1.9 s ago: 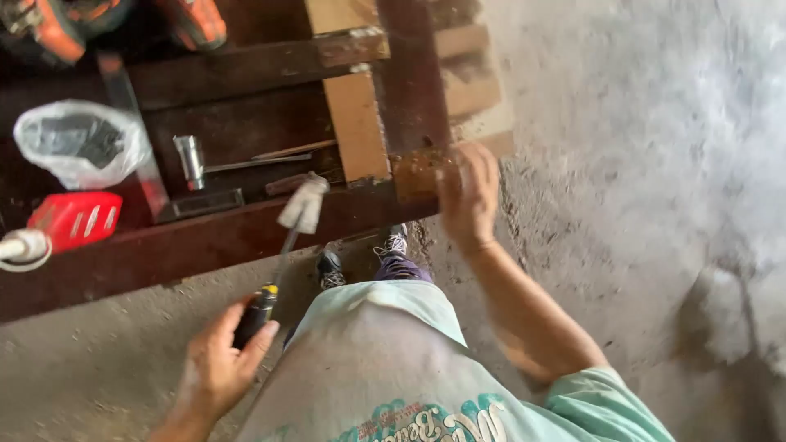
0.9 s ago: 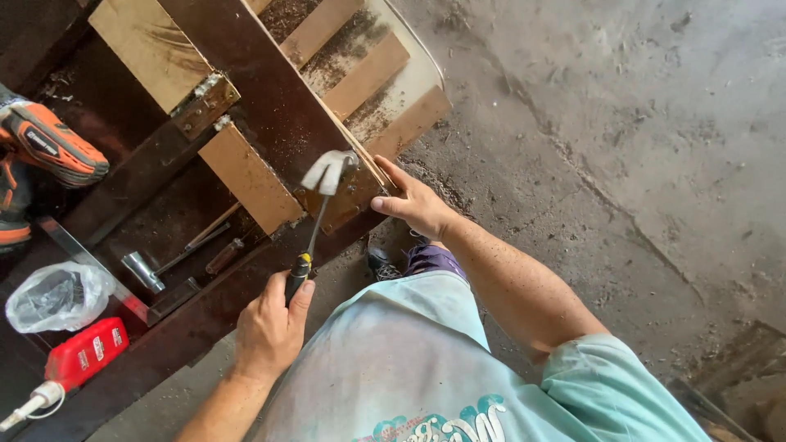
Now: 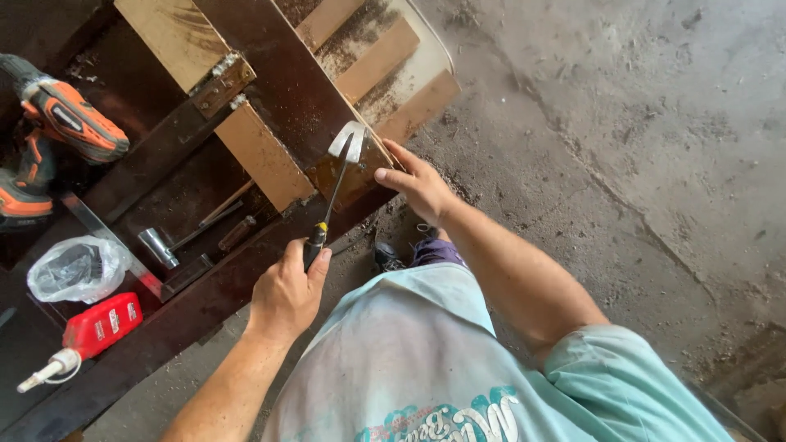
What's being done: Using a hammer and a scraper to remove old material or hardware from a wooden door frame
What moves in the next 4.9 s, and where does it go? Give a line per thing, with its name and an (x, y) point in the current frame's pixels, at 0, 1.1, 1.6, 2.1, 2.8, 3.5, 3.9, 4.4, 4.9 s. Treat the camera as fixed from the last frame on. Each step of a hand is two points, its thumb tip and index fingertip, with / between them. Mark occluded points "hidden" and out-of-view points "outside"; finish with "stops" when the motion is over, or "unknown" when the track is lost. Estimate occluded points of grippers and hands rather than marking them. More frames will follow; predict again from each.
claw hammer with black and yellow grip: (332, 203) (324, 194) (322, 201) (309, 213) (318, 207) (317, 211) (317, 216) (311, 221) (332, 242)
left hand: (327, 255)/(311, 250) (318, 256)/(296, 247) (316, 260)/(294, 251) (313, 269)/(291, 256) (316, 264)/(289, 259) (321, 266)/(304, 272) (330, 266)/(315, 282) (331, 271)/(311, 281) (343, 293)/(323, 301)
right hand: (371, 172)/(382, 140) (361, 166)/(370, 145) (359, 169)/(373, 145) (356, 171)/(372, 145) (362, 170)/(371, 143) (382, 174)/(389, 138) (388, 167)/(391, 133) (391, 164)/(391, 133) (404, 111)/(390, 116)

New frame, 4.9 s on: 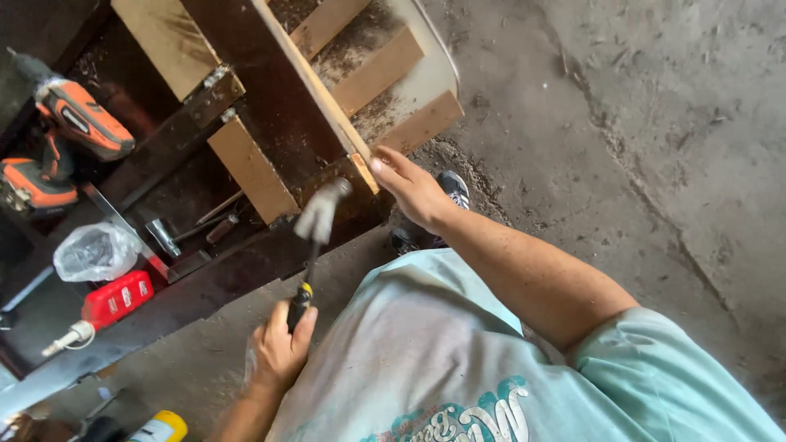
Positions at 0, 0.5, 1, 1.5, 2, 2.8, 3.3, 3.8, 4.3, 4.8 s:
claw hammer with black and yellow grip: (312, 260) (330, 280) (327, 281) (330, 278) (325, 285) (304, 290) (297, 304) (290, 341) (272, 363) (254, 359)
small brown-handled screwdriver: (226, 226) (226, 226) (226, 226) (226, 226) (226, 226) (226, 226) (226, 226) (226, 226) (226, 226) (212, 238)
left hand: (314, 315)/(297, 315) (316, 331)/(299, 324) (313, 332)/(295, 324) (321, 323)/(301, 322) (318, 339)/(301, 333) (301, 349)/(295, 335) (297, 357)/(287, 338) (293, 390)/(282, 376) (271, 408)/(265, 393) (255, 402)/(253, 387)
right hand: (374, 162)/(376, 146) (320, 180)/(358, 150) (312, 185)/(340, 174) (318, 184)/(348, 166) (332, 185)/(350, 166) (379, 264)/(380, 246) (384, 224)/(385, 213) (283, 236)/(276, 229) (218, 225)/(206, 217) (206, 245)/(216, 253)

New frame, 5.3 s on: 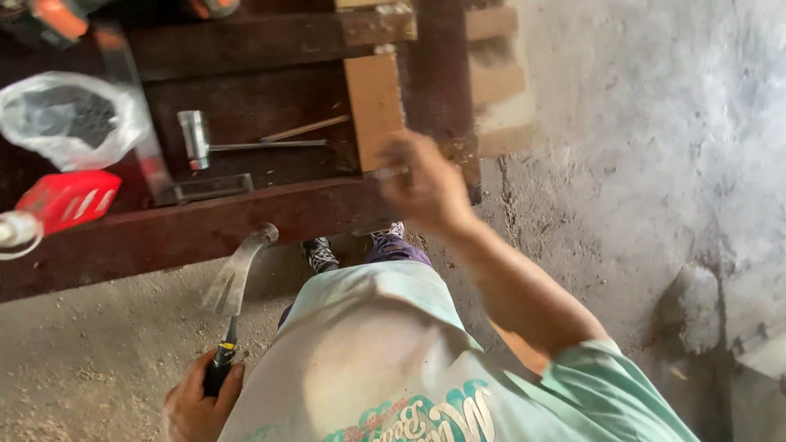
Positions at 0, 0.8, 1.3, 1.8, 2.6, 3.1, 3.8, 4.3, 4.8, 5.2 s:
claw hammer with black and yellow grip: (235, 317) (295, 290) (313, 278) (317, 274) (334, 269) (400, 227) (453, 203) (446, 203) (383, 238) (344, 246)
small brown-handled screwdriver: (370, 157) (514, 135) (501, 129) (511, 134) (507, 133) (488, 138) hidden hidden (502, 136) (583, 112)
left hand: (239, 370)/(217, 353) (296, 342)/(272, 320) (307, 334)/(286, 312) (301, 330)/(285, 310) (316, 326)/(296, 297) (378, 297)/(359, 271) (430, 270)/(416, 228) (420, 266)/(406, 227) (376, 306)/(355, 274) (346, 312)/(323, 288)
right hand: (389, 177)/(384, 148) (512, 136)/(506, 130) (494, 138)/(499, 146) (489, 128)/(490, 154) (486, 126)/(475, 146) (477, 127)/(489, 153) (477, 135)/(485, 151) (481, 127)/(506, 152) (492, 134)/(501, 155) (568, 96)/(559, 124)

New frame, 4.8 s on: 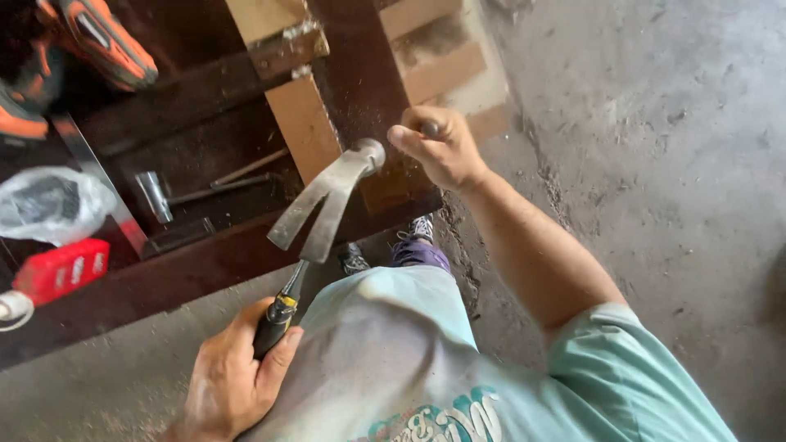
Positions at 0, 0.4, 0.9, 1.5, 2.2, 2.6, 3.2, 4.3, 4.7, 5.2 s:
claw hammer with black and yellow grip: (303, 264) (287, 271) (287, 279) (279, 287) (208, 352) (212, 345) (220, 337) (254, 308) (259, 307) (293, 268)
small brown-handled screwdriver: (425, 129) (497, 85) (468, 108) (413, 134) (225, 215) (243, 205) stops
left hand: (293, 337)/(278, 305) (286, 340)/(271, 315) (287, 343)/(270, 321) (278, 350)/(266, 328) (231, 407)/(224, 395) (230, 400)/(228, 387) (238, 393)/(238, 384) (263, 370)/(249, 351) (268, 369)/(254, 349) (287, 335)/(273, 310)
right hand: (392, 134)/(415, 153) (462, 73)/(461, 108) (435, 96)/(427, 126) (397, 129)/(393, 129) (216, 215)/(204, 199) (277, 197)/(254, 196) (278, 195)/(268, 185) (418, 133)/(414, 134) stops

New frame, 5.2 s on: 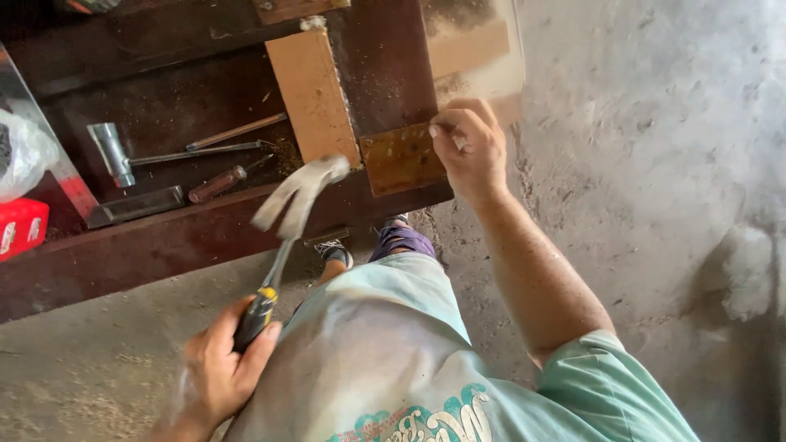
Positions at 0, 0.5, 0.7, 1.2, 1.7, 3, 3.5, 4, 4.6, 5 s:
claw hammer with black and yellow grip: (281, 258) (380, 188) (387, 187) (386, 191) (393, 184) (393, 181) (394, 187) (388, 187) (378, 179) (382, 187)
left hand: (273, 332)/(256, 303) (351, 267)/(334, 238) (357, 266)/(338, 231) (355, 270)/(339, 234) (361, 259)/(345, 222) (363, 258)/(351, 227) (369, 263)/(353, 226) (360, 254)/(347, 220) (358, 250)/(340, 221) (367, 249)/(351, 219)
right hand: (437, 127)/(436, 123) (444, 130)/(443, 127) (442, 129)/(441, 120) (441, 128)/(443, 123) (458, 130)/(431, 114) (455, 138)/(439, 115) (455, 139)/(440, 117) (457, 137)/(438, 116) (449, 143)/(441, 120) (452, 143)/(441, 121)

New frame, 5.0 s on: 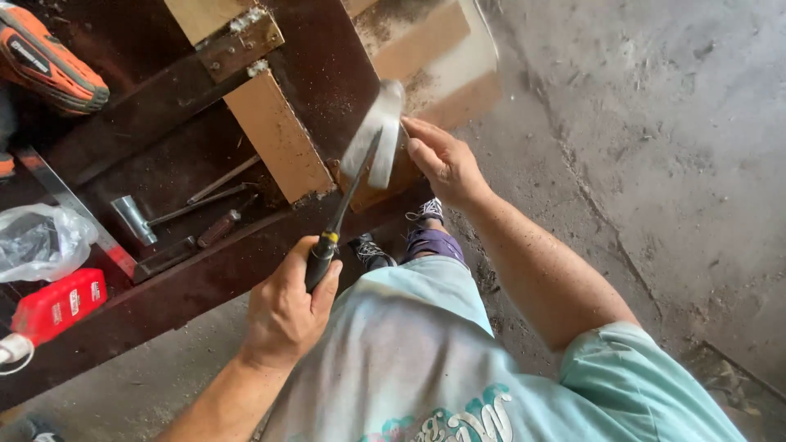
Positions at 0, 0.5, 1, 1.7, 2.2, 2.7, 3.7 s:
claw hammer with black and yellow grip: (345, 203) (349, 198) (325, 234) (332, 235) (310, 254) (317, 250) (285, 300)
left hand: (341, 266)/(322, 239) (339, 266)/(319, 239) (320, 304)/(302, 276) (322, 308)/(305, 278) (306, 324)/(291, 301) (311, 318)/(295, 292) (285, 359)/(263, 338)
right hand: (413, 143)/(401, 123) (414, 144)/(401, 123) (396, 118)/(391, 112) (396, 119)/(392, 109) (443, 153)/(426, 147) (439, 159)/(424, 155) (402, 180)/(399, 148)

